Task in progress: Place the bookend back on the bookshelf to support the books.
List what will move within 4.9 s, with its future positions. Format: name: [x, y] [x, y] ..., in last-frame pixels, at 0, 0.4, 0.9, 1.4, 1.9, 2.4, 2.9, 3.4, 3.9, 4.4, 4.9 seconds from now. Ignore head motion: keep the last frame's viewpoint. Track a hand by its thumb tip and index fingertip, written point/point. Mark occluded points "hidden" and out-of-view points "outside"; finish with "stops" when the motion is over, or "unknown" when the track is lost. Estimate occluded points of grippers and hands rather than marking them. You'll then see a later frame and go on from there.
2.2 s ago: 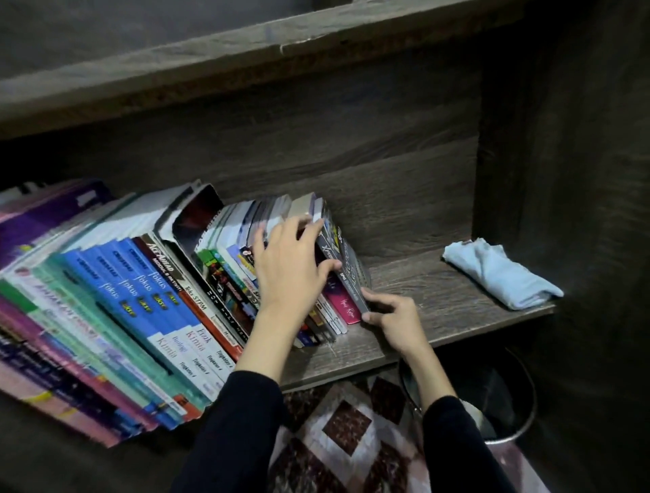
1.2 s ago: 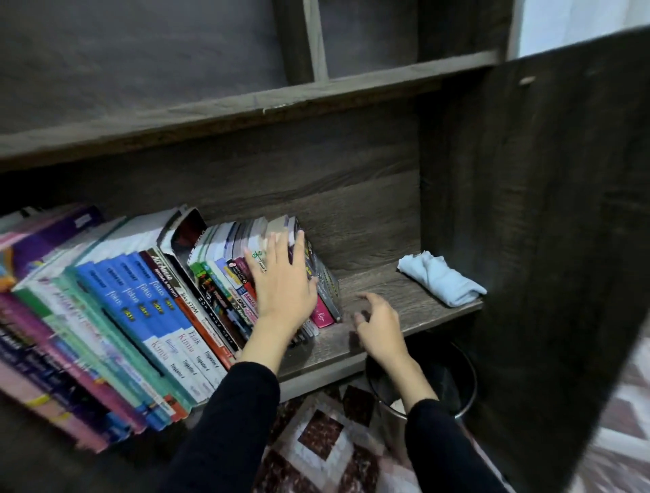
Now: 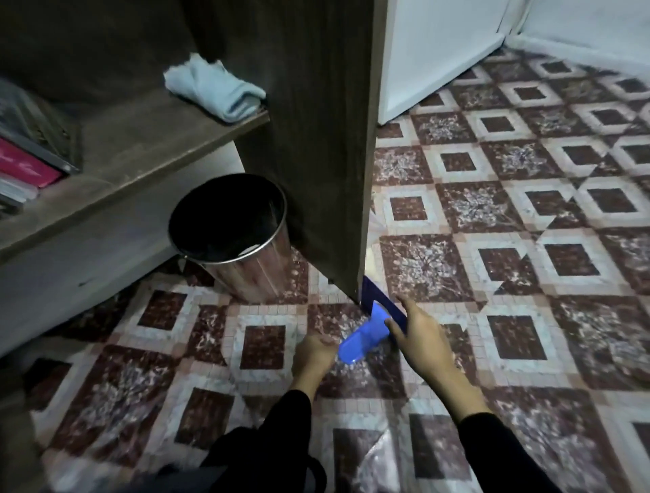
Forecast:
blue metal bookend: [379, 318] [379, 315] [385, 319] [384, 295] [155, 92] outside [78, 56] [79, 58] [76, 62] [50, 56] [64, 63]
thick purple book and thin gray book: [30, 147] [30, 147] [30, 147] [30, 147] [30, 147] [30, 147] [55, 132] [56, 104] [43, 104] [95, 92] [120, 105]
left hand: [335, 342]/[333, 342] [349, 347]/[337, 349] [350, 354]/[326, 350] [344, 341]/[349, 331] [169, 211]/[192, 195] [19, 127]/[44, 115] outside outside outside [49, 59]/outside [81, 82]/[11, 52]
right hand: [389, 314]/[398, 288] [402, 328]/[399, 322] [414, 327]/[409, 327] [412, 301]/[406, 294] [264, 51]/[263, 42] [145, 90]/[152, 81] [164, 119]/[168, 105] [157, 118]/[163, 107] [146, 122]/[146, 111] [122, 134]/[120, 138] [107, 134]/[114, 126]

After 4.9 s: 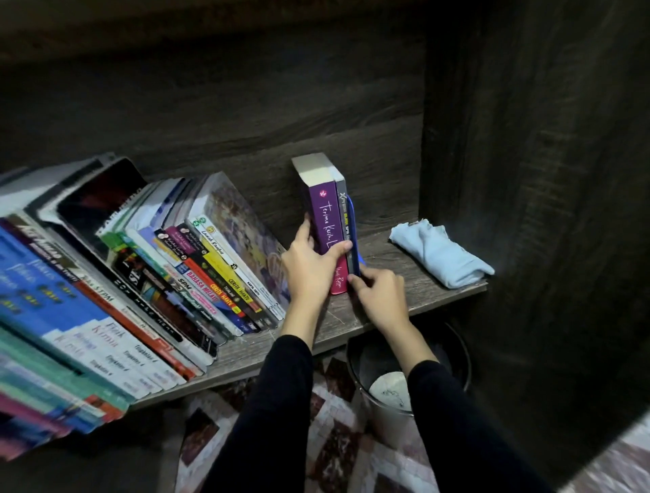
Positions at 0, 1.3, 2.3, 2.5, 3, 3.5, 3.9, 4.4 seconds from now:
blue metal bookend: [354, 239] [356, 242] [337, 238] [325, 240] [311, 249] stops
thick purple book and thin gray book: [329, 224] [345, 221] [329, 223] [318, 222] [306, 230] [312, 235] stops
bunch of thin red, yellow and white books: [221, 262] [205, 241] [200, 233] [197, 223] [207, 235] [236, 249] [240, 250] [241, 245]
left hand: [351, 244]/[312, 215] [239, 246]/[171, 233] [251, 235]/[200, 244] [246, 245]/[179, 239] [252, 249]/[190, 246] [283, 268]/[227, 229] [283, 278]/[245, 236] [269, 265]/[232, 236]
right hand: [347, 276]/[350, 267] [324, 271]/[350, 249] [295, 270]/[328, 244] [283, 271]/[317, 245] [276, 283]/[303, 248] [314, 296]/[309, 261] [310, 294]/[313, 267] [250, 308]/[316, 244]

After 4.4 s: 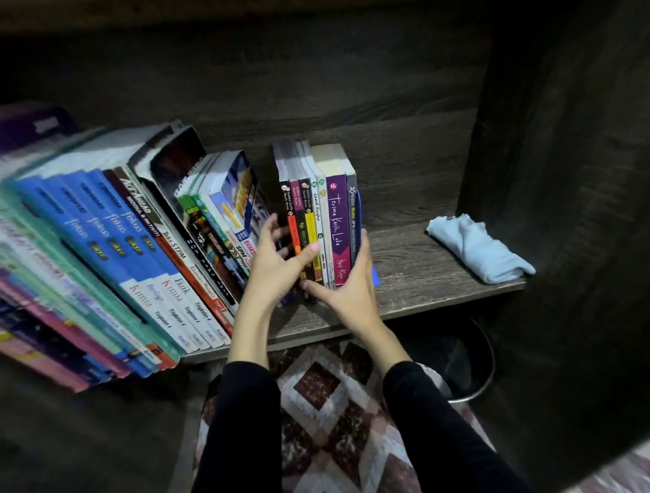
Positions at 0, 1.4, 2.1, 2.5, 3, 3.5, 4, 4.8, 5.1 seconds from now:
blue metal bookend: [361, 232] [360, 237] [360, 233] [353, 236] [349, 238] [344, 233] [349, 257] stops
thick purple book and thin gray book: [341, 218] [340, 216] [342, 218] [334, 221] [331, 223] [326, 221] [325, 217] [323, 214] [323, 220]
bunch of thin red, yellow and white books: [305, 219] [288, 222] [269, 237] stops
bunch of green and blue paperbacks: [223, 219] [227, 207] [246, 211] [242, 221] [243, 234] [246, 230] [244, 232] [232, 239] [226, 237]
left hand: [319, 242]/[283, 212] [267, 228]/[191, 200] [283, 231]/[238, 203] [278, 249]/[245, 214] [289, 272]/[255, 248] [282, 285]/[239, 270] [257, 286]/[238, 269] [254, 295]/[238, 300] [254, 290]/[198, 302]
right hand: [296, 281]/[360, 227] [292, 267]/[360, 228] [360, 273]/[357, 229] [343, 274]/[340, 239] [339, 275]/[344, 245] [343, 271]/[344, 245] [310, 287]/[319, 259] [309, 280]/[310, 270] [286, 293]/[294, 279]

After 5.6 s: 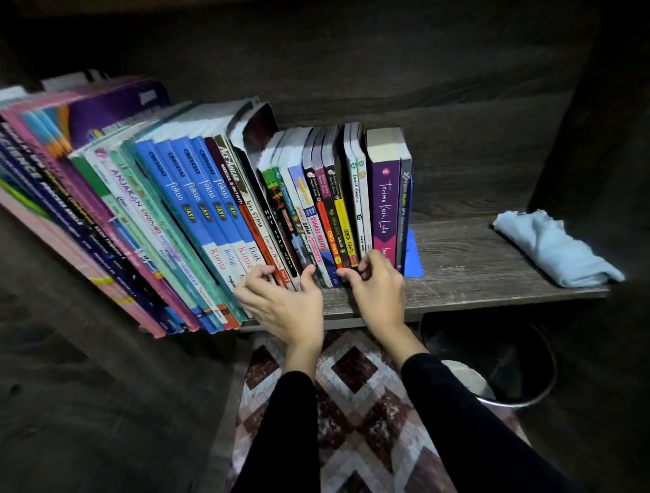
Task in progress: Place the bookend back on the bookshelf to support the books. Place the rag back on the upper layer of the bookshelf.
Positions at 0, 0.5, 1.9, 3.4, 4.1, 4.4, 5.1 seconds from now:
blue metal bookend: [411, 246] [411, 246] [417, 226] [487, 205] stops
light blue rag: [557, 249] [557, 249] [557, 249] [562, 303] [560, 345] [566, 359] outside
left hand: [313, 266]/[271, 268] [333, 262]/[277, 265] [382, 246]/[369, 221] [529, 293]/[507, 283] [531, 334]/[503, 355] [523, 311]/[544, 339] outside
right hand: [340, 267]/[360, 271] [373, 266]/[377, 268] [408, 271]/[401, 242] [600, 303]/[612, 317] [609, 325]/[612, 318] outside outside

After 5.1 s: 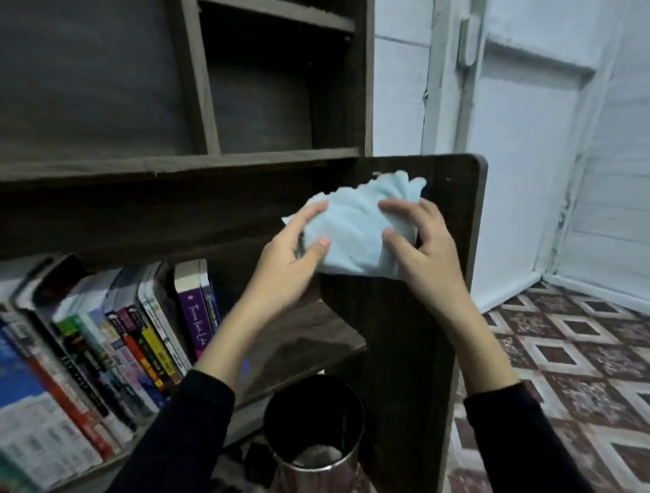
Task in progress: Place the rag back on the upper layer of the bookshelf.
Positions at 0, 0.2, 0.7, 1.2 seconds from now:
light blue rag: [357, 228] [330, 114] [300, 138] [296, 140]
left hand: [327, 237]/[333, 201] [301, 128]/[296, 75] [275, 121]/[263, 108] [277, 135]/[280, 136]
right hand: [383, 230]/[377, 205] [365, 125]/[355, 89] [320, 125]/[318, 127] [318, 135]/[308, 132]

